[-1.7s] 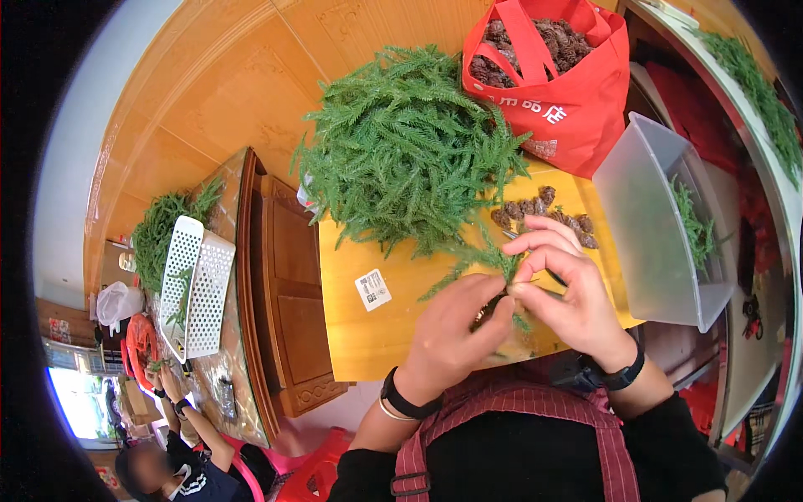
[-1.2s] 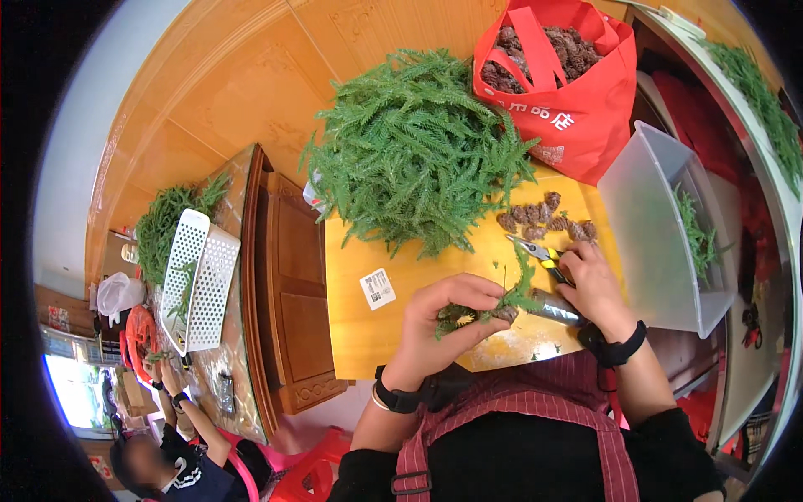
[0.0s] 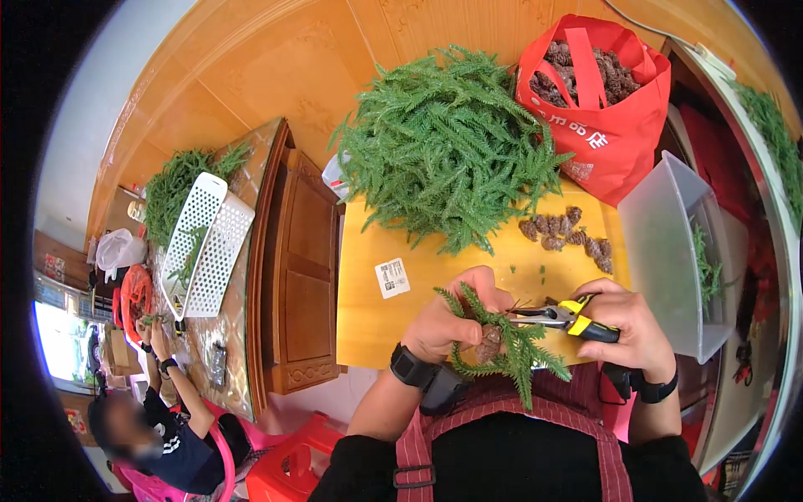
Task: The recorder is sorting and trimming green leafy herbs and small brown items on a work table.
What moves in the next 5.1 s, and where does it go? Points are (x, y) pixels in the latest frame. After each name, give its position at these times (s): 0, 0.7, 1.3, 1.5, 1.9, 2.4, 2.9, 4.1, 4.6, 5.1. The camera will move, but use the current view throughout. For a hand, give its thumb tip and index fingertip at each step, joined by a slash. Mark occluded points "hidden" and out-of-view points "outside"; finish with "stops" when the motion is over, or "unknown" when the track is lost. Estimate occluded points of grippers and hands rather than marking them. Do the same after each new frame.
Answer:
yellow and black needle-nose pliers: (566, 318) (566, 314) (569, 296) (569, 299) (572, 295) (571, 298) (574, 300) (581, 272) (571, 289) (572, 296)
green sprig with pine cone: (499, 339) (498, 334) (489, 289) (494, 296) (493, 304) (503, 320) (500, 324) (513, 294) (482, 290) (497, 317)
left hand: (478, 340)/(484, 306) (484, 336)/(485, 303) (498, 296)/(494, 280) (500, 307)/(487, 280) (491, 309)/(478, 276) (486, 318)/(488, 285) (487, 322)/(488, 291) (517, 298)/(515, 287) (498, 285)/(495, 277) (498, 296)/(499, 290)
right hand: (575, 358)/(599, 335) (572, 355)/(596, 330) (577, 337)/(594, 323) (579, 340)/(590, 327) (583, 337)/(595, 318) (579, 338)/(601, 318) (587, 327)/(588, 316) (586, 312)/(604, 305) (575, 332)/(587, 309) (580, 338)/(587, 311)

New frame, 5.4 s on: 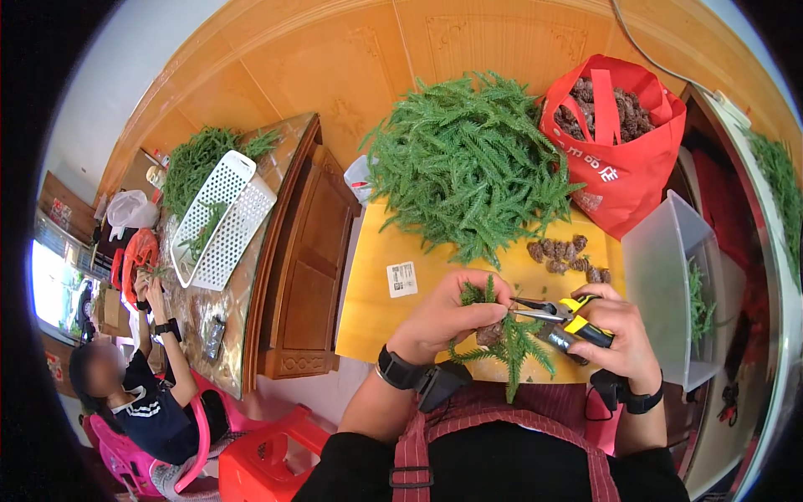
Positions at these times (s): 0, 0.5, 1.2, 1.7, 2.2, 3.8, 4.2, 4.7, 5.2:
green sprig with pine cone: (501, 331) (499, 336) (497, 295) (498, 316) (498, 299) (493, 325) (496, 303) (494, 332) (499, 315)
left hand: (501, 314)/(501, 306) (503, 320)/(503, 312) (506, 293)/(504, 285) (508, 309)/(503, 302) (506, 292)/(504, 287) (503, 308)/(502, 303) (504, 295)/(504, 290) (502, 312)/(498, 314) (507, 302)/(502, 299)
right hand: (567, 356)/(582, 331) (565, 354)/(588, 329) (561, 351)/(568, 337) stops

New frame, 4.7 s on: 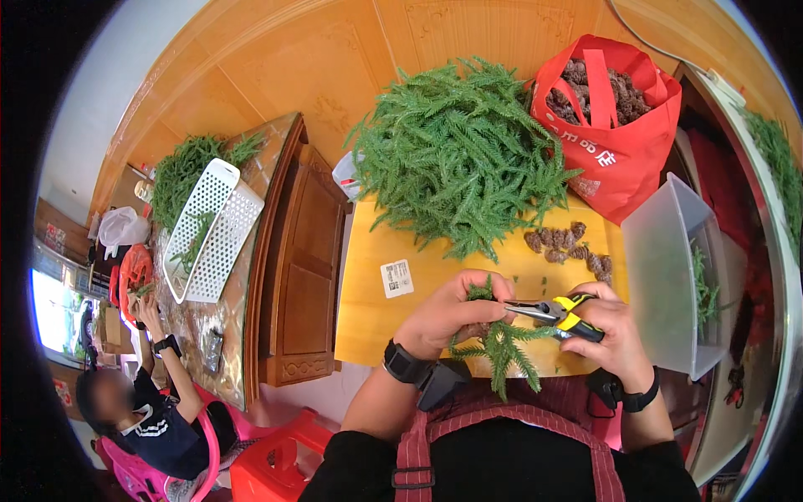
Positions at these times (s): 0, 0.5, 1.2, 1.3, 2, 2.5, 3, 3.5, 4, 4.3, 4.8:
green sprig with pine cone: (496, 331) (500, 314) (498, 296) stops
left hand: (503, 311)/(499, 313) (508, 299)/(503, 296) (506, 292)/(507, 288) (506, 293)/(507, 286) (503, 286)/(504, 277) (506, 301)/(505, 282) (503, 311)/(501, 290) (502, 310)/(500, 297) (500, 306)/(501, 291) (500, 305)/(504, 292) (493, 302)/(501, 290)
right hand: (559, 353)/(569, 323) (560, 349)/(574, 326) (564, 344)/(577, 325) (564, 346)/(577, 325) (564, 350)/(571, 329) (564, 346)/(578, 330) (565, 348)/(580, 336) (562, 349)/(594, 333) stops

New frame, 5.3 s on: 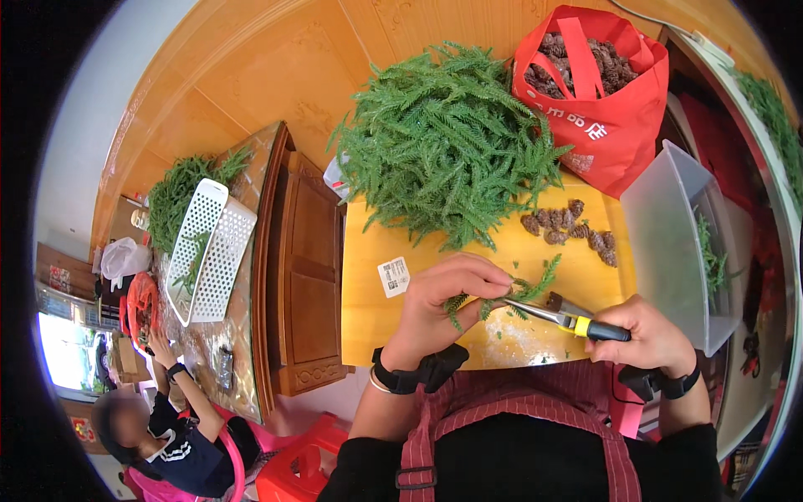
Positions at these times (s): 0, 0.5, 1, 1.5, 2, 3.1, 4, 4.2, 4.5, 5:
yellow and black needle-nose pliers: (572, 324) (574, 348) (567, 345) (574, 329) (574, 297) (572, 306) (574, 305) (575, 304) (580, 307) (585, 303)
green sprig with pine cone: (503, 297) (505, 316) (495, 313) (478, 293) (483, 300) (487, 301) (485, 305) (490, 305) (497, 305) (497, 302)
left hand: (500, 302)/(500, 293) (506, 325)/(510, 306) (493, 320)/(504, 305) (470, 305)/(482, 287) (494, 305)/(493, 286) (497, 308)/(496, 294) (495, 307)/(494, 295) unknown
right hand: (589, 361)/(598, 348) (604, 350)/(603, 380) (592, 377)/(585, 381) (595, 367)/(593, 361) (578, 343)/(595, 310) (574, 342)/(608, 319) (575, 344)/(598, 315) (576, 344)/(600, 315) (579, 344)/(603, 311) (585, 334)/(605, 298)

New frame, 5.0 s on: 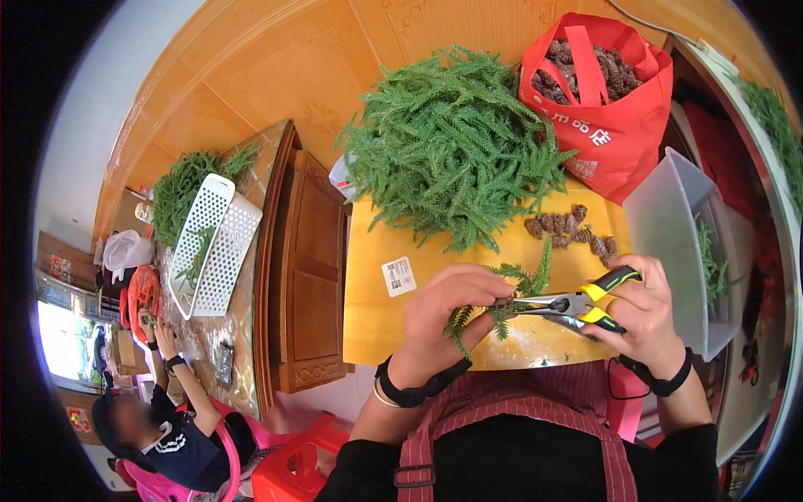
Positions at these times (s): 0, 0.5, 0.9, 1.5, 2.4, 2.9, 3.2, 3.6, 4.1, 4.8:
yellow and black needle-nose pliers: (586, 305) (590, 309) (606, 313) (575, 299) (562, 315) (553, 309) (549, 316) (542, 312) (542, 305) (555, 282)
green sprig with pine cone: (501, 301) (510, 300) (511, 293) (489, 290) (504, 292) (505, 274) (500, 276) (493, 277) (500, 282) (513, 284)
left hand: (498, 307)/(486, 300) (495, 318)/(500, 310) (494, 311)/(498, 308) (493, 302)/(491, 281) (489, 300)/(498, 287) (493, 287)/(505, 280) (488, 285)/(503, 283) (486, 288)/(494, 287) (491, 293)/(500, 292) (503, 298)/(500, 290)
right hand: (586, 336)/(606, 301) (598, 336)/(618, 306) (608, 348)/(627, 314) (585, 347)/(595, 336) (576, 351)/(591, 345) (566, 338)/(565, 350) (569, 339)/(560, 357) (561, 343)/(552, 352) (566, 333)/(552, 352) (565, 329)/(559, 332)

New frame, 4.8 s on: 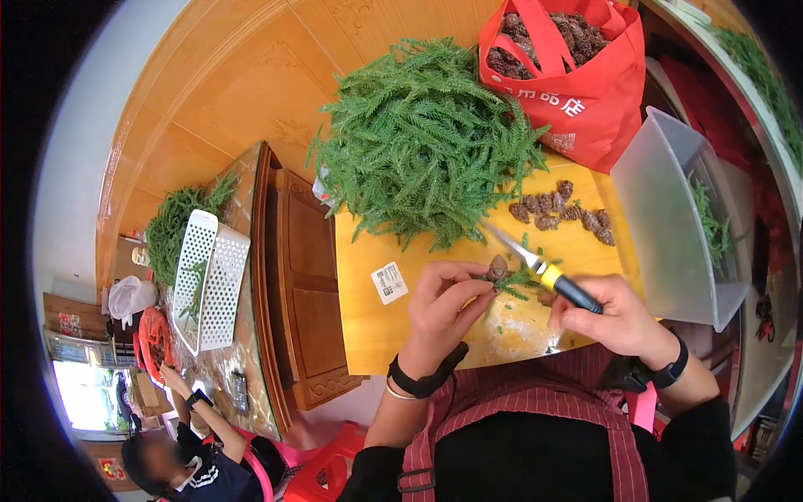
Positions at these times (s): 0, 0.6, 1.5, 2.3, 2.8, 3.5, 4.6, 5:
yellow and black needle-nose pliers: (543, 270) (545, 218) (558, 293) (541, 305) (545, 299) (545, 293) (541, 299) (533, 298)
green sprig with pine cone: (501, 277) (524, 274) (511, 282) (518, 284) (518, 281) (519, 280) (513, 292) (510, 295)
left hand: (493, 293)/(487, 286) (505, 291)/(497, 273) (513, 309)/(499, 281) (519, 316)/(497, 280) (521, 310)/(503, 279) (520, 298)/(506, 265) (514, 305)/(500, 279) (511, 300)/(498, 279)
right hand: (560, 319)/(556, 321) (526, 299)/(531, 267) (567, 348)/(575, 312) (560, 352)/(570, 313) (560, 347)/(575, 318) (553, 334)/(575, 318) (560, 334)/(561, 342) (546, 335)/(565, 320)

